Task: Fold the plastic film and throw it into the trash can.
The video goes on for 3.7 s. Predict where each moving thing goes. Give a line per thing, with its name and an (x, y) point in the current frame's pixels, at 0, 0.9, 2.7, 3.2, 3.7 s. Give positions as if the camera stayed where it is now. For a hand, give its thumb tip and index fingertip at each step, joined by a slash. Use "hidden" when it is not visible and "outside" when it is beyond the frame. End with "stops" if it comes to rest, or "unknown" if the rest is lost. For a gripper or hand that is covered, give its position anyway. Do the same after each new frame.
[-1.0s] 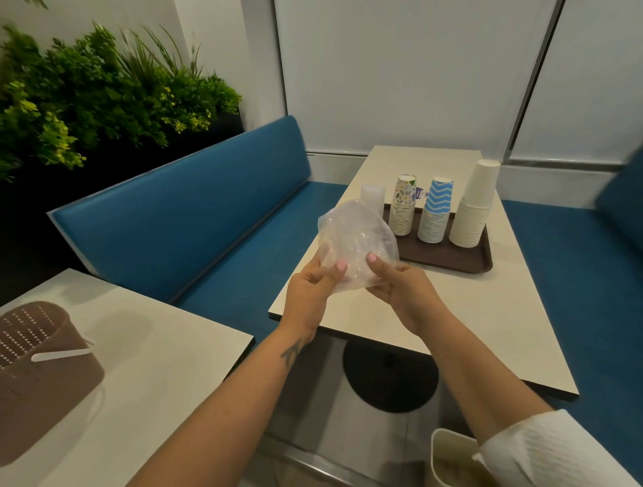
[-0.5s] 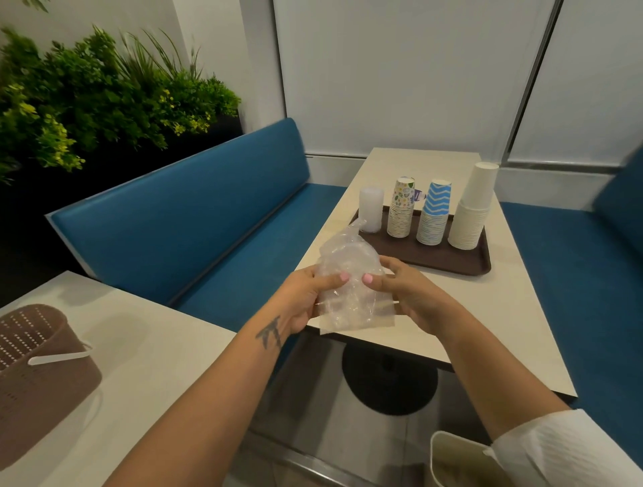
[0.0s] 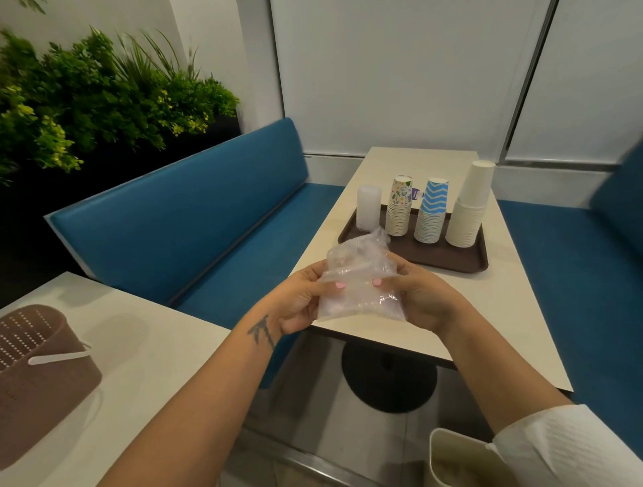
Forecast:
clear plastic film: (360, 279) (365, 278) (476, 473) hidden hidden
left hand: (347, 289)/(358, 267) (351, 281)/(359, 275) (460, 465)/(469, 471) unknown
right hand: (368, 286)/(355, 255) (370, 297)/(375, 252) (488, 470)/(485, 468) unknown

